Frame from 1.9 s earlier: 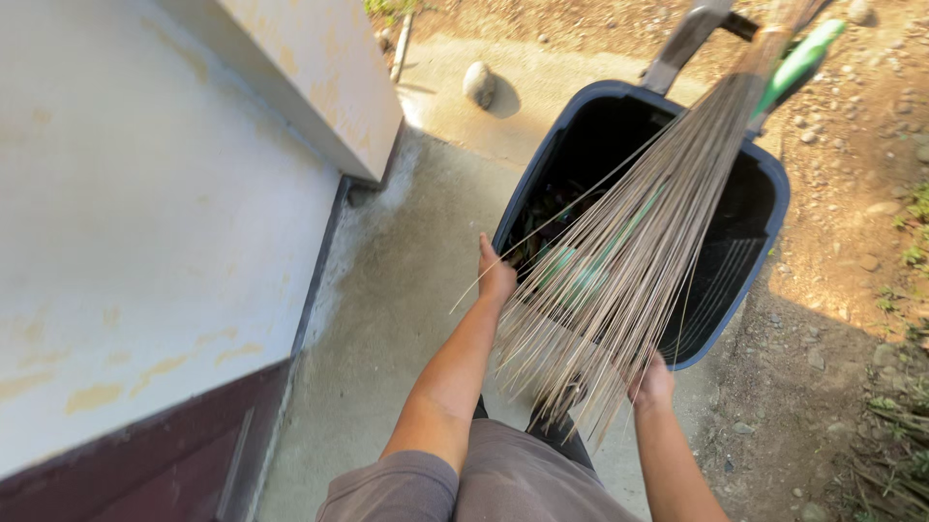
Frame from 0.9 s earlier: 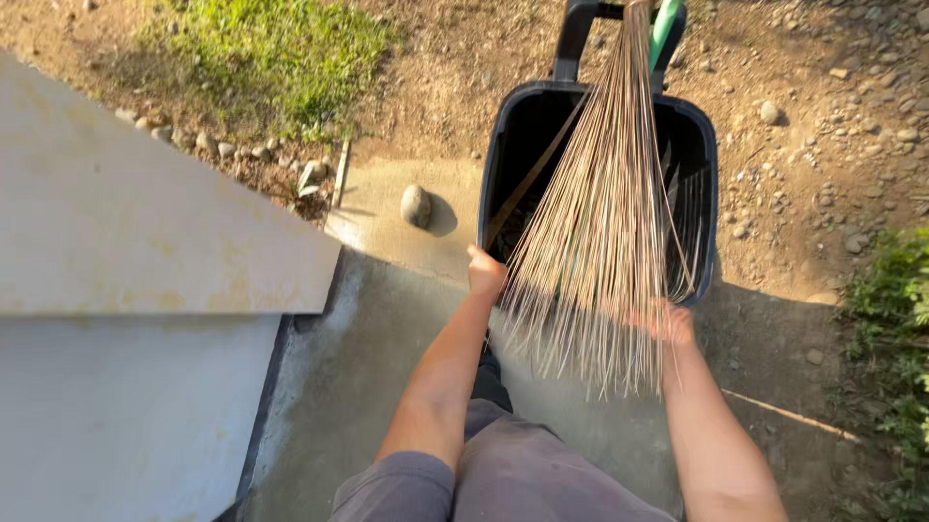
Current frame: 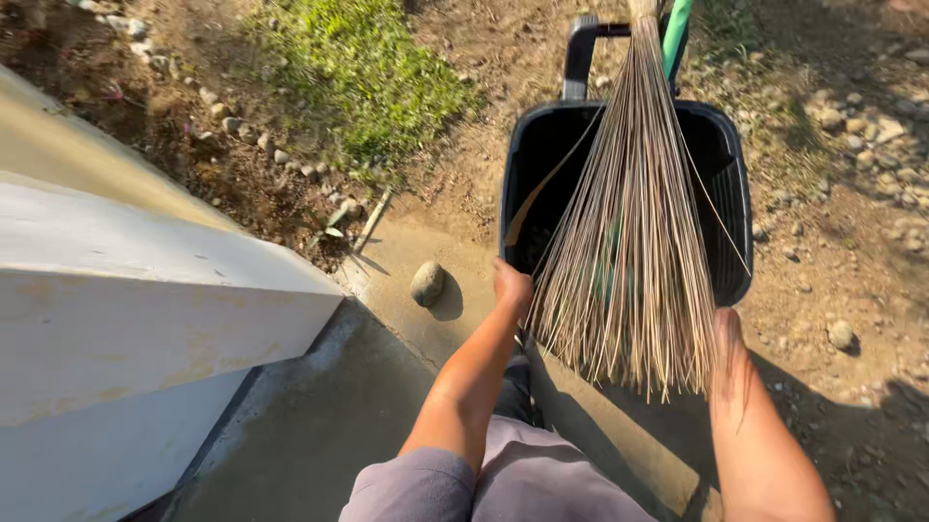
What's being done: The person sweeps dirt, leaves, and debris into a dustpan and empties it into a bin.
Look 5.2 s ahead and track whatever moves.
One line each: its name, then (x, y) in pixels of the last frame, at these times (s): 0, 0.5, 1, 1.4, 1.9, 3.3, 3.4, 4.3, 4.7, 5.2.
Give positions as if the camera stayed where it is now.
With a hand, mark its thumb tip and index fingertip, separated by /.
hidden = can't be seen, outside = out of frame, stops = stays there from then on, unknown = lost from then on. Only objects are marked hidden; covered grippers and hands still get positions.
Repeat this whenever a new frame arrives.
black wheeled trash bin: (626, 207) (601, 178) (591, 214) (581, 183) (582, 143) (603, 158) (600, 156) (600, 215) stops
brown stick broom: (634, 196) (596, 158) (598, 201) (569, 186) (573, 153) (597, 151) (594, 142) (557, 32) (634, 66) (758, 53)
green long-handled dustpan: (624, 232) (602, 220) (606, 253) (536, 46) (521, 14) (566, 201) (566, 201) (566, 201) (566, 201) (569, 190)
left hand: (517, 276)/(502, 265) (522, 247)/(503, 252) (516, 292)/(494, 294) (547, 295)/(514, 295) (561, 262)/(537, 273) (471, 126)/(476, 92) (487, 95)/(499, 57) (498, 14)/outside (517, 39)/(553, 30) (519, 70)/(508, 79)
right hand: (692, 295)/(680, 305) (701, 217)/(688, 235) (689, 286)/(682, 286) (689, 241)/(691, 243) (741, 148)/(757, 115) (594, 194)/(624, 169) (592, 194)/(624, 168) (456, 164)/(496, 148) (477, 108)/(520, 105) (553, 145)/(582, 135)

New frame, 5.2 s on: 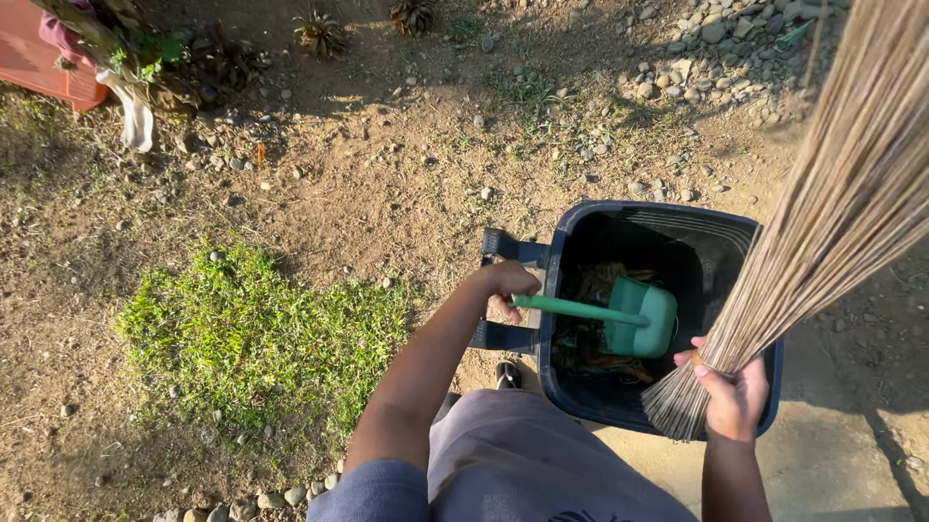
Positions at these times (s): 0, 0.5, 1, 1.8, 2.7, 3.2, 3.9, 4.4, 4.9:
brown stick broom: (827, 203) (779, 267) (519, 244) (363, 33) (250, 164) (256, 135) (288, 3) (313, 53) (359, 41)
green long-handled dustpan: (617, 316) (644, 310) (592, 153) (289, 142) (200, 152) (203, 169) (277, 111) (278, 104) (280, 95)
left hand: (535, 292)/(523, 299) (520, 319)/(513, 313) (290, 257)/(322, 231) (250, 177)/(249, 173) (173, 135)/(175, 139) (187, 146)/(192, 154) (254, 76)/(253, 76) (249, 75)/(248, 76) (257, 77)/(256, 77)
right hand: (702, 368)/(714, 339) (683, 356)/(703, 329) (475, 296)/(506, 236) (400, 114)/(407, 117) (306, 169)/(305, 161) (295, 154)/(311, 152) outside (357, 54)/(364, 60) (368, 79)/(375, 82)

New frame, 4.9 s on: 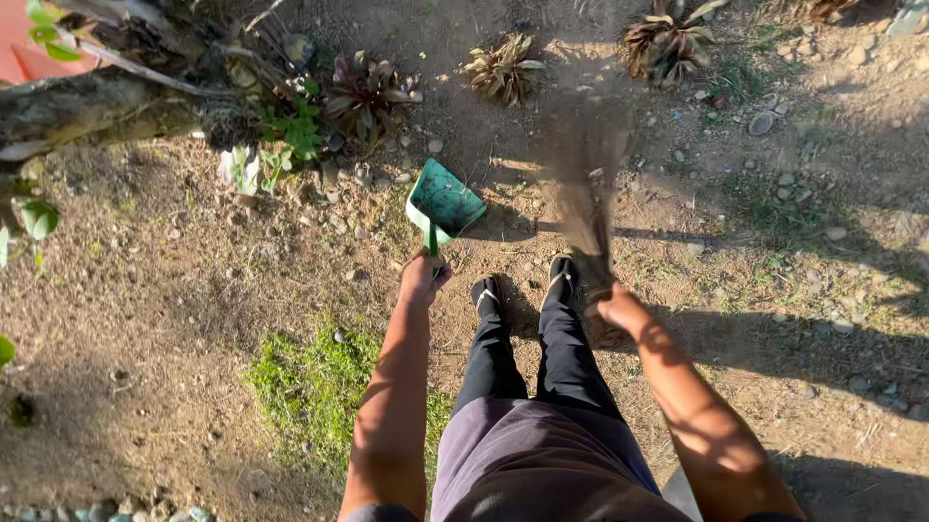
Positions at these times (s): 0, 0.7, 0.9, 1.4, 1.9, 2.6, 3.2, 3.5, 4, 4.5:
brown stick broom: (588, 210) (498, 276) (567, 241) (928, 213) (868, 223) (908, 258) (843, 212) (786, 200) (866, 266) outside
green long-handled dustpan: (440, 210) (439, 219) (474, 216) (717, 147) (789, 117) (793, 118) (739, 92) (737, 105) (745, 110) (816, 93)
left hand: (438, 261)/(435, 254) (437, 271)/(435, 252) (444, 281)/(443, 259) (645, 203)/(641, 181) (757, 138)/(738, 140) (725, 144)/(728, 132) (724, 119)/(723, 116) (717, 123)/(712, 122) (732, 115)/(720, 130) (761, 119)/(757, 130)
right hand: (599, 312)/(600, 292) (544, 375)/(549, 330) (605, 413)/(632, 357) (892, 350)/(909, 323) outside/(907, 315) outside (877, 362)/(880, 310) (752, 284)/(740, 278) (801, 299)/(786, 309) outside

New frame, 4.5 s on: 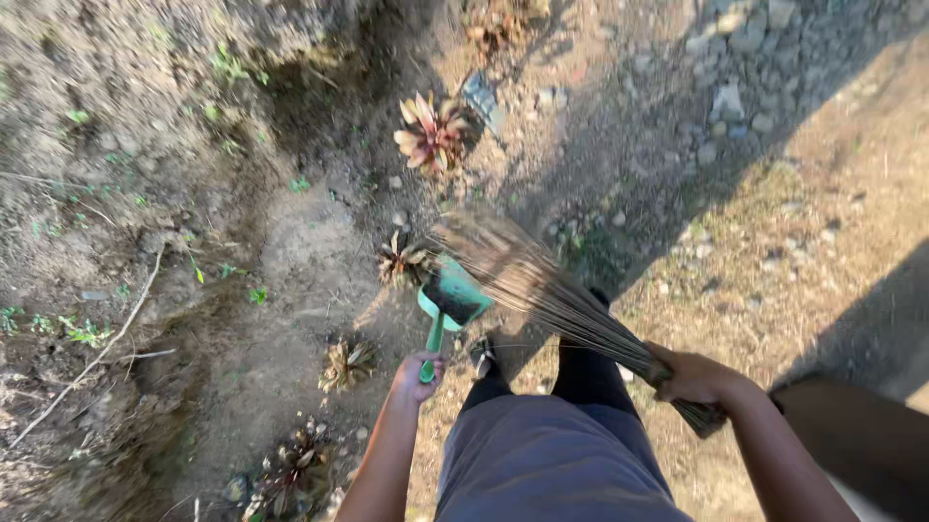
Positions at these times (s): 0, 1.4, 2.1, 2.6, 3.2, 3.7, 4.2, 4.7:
brown stick broom: (559, 302) outside (737, 24) (719, 65) (677, 149) (585, 217) (623, 239) (660, 245)
green long-handled dustpan: (450, 302) (509, 134) (521, 121) (531, 114) (522, 130) (515, 164) (531, 164) (530, 171)
left hand: (439, 348)/(445, 350) (522, 195)/(529, 190) (553, 160)/(553, 164) (556, 152)/(554, 155) (512, 186)/(515, 189) (545, 193)/(542, 192) (539, 197)/(538, 200) (525, 210)/(523, 212)
right hand: (660, 397)/(645, 338) (775, 14)/outside (829, 86)/(816, 59) (816, 117)/(806, 91) (775, 234)/(770, 198) (644, 300)/(646, 280) (619, 296)/(629, 289) (632, 299)/(624, 302)

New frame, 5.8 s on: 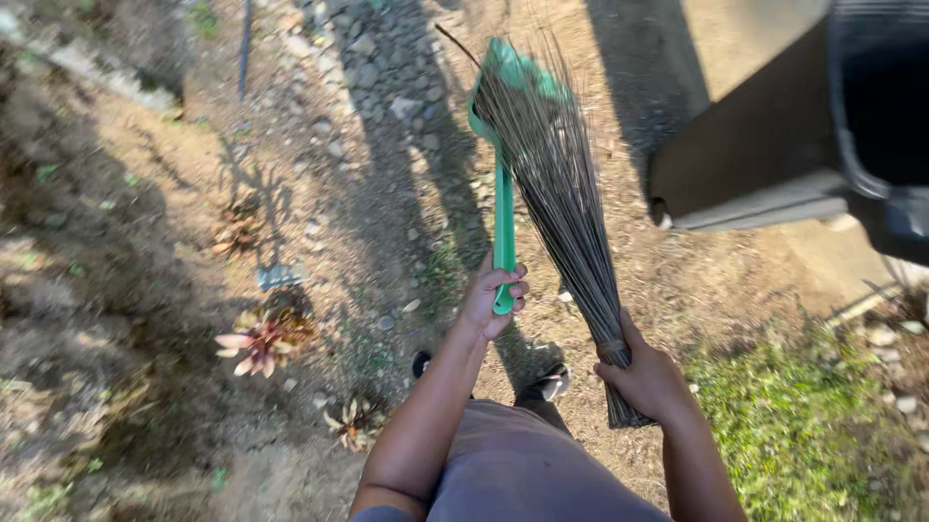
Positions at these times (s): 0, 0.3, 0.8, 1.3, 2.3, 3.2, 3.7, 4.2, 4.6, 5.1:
brown stick broom: (563, 218) (834, 204) outside outside (507, 113) outside outside outside outside outside
green long-handled dustpan: (504, 123) (795, 117) outside (884, 65) (363, 90) (222, 16) outside outside outside outside
left hand: (512, 278)/(507, 241) (745, 290)/(729, 208) (788, 287)/(807, 214) (749, 261)/(765, 183) (416, 179)/(404, 172) (243, 57)/(248, 63) outside outside outside outside
right hand: (595, 368)/(628, 306) (761, 403)/(833, 352) (878, 447)/outside (810, 402)/(897, 386) (543, 227)/(566, 196) (423, 12)/outside outside outside outside outside

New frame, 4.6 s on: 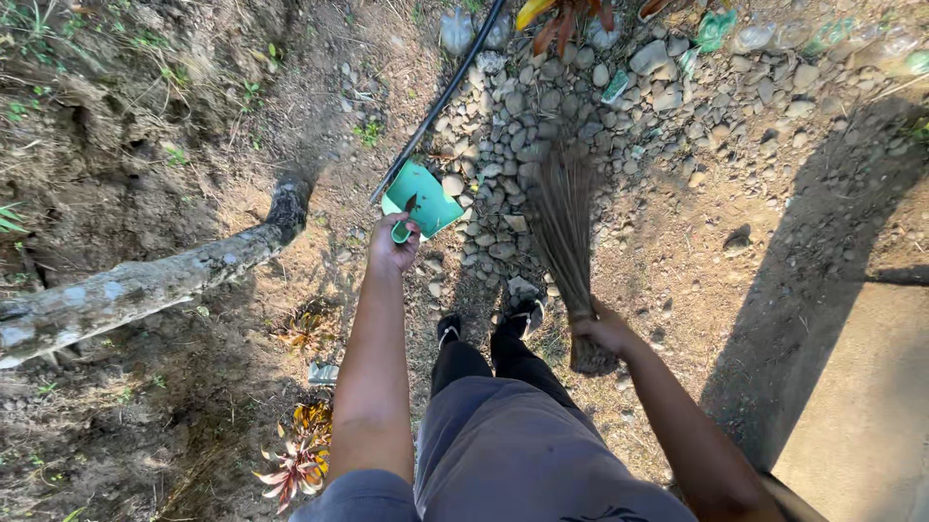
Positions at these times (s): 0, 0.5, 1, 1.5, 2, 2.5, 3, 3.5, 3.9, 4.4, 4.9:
brown stick broom: (569, 246) (522, 205) (534, 180) (515, 205) (474, 61) (377, 232) (352, 239) (314, 206) (389, 101) (376, 163) (401, 276)
green long-handled dustpan: (417, 203) (415, 206) (402, 230) (390, 234) (319, 282) (291, 284) (297, 274) (307, 272) (311, 275) (311, 275) (304, 277)
left hand: (404, 213)/(404, 216) (403, 213)/(404, 218) (375, 228)/(378, 230) (354, 232)/(358, 235) (306, 335)/(317, 322) (314, 305)/(319, 305) (322, 305)/(326, 303) (344, 302)/(348, 300) (347, 298)/(351, 301) (330, 302)/(333, 303) (340, 313)/(344, 315)
right hand: (579, 332)/(593, 297) (529, 319)/(542, 290) (536, 293)/(555, 270) (551, 317)/(560, 290) (563, 203)/(574, 103) (479, 270)/(431, 205) (441, 288)/(416, 234) (427, 262)/(404, 231) (444, 208)/(459, 146) (463, 261)/(464, 208) (502, 354)/(491, 285)

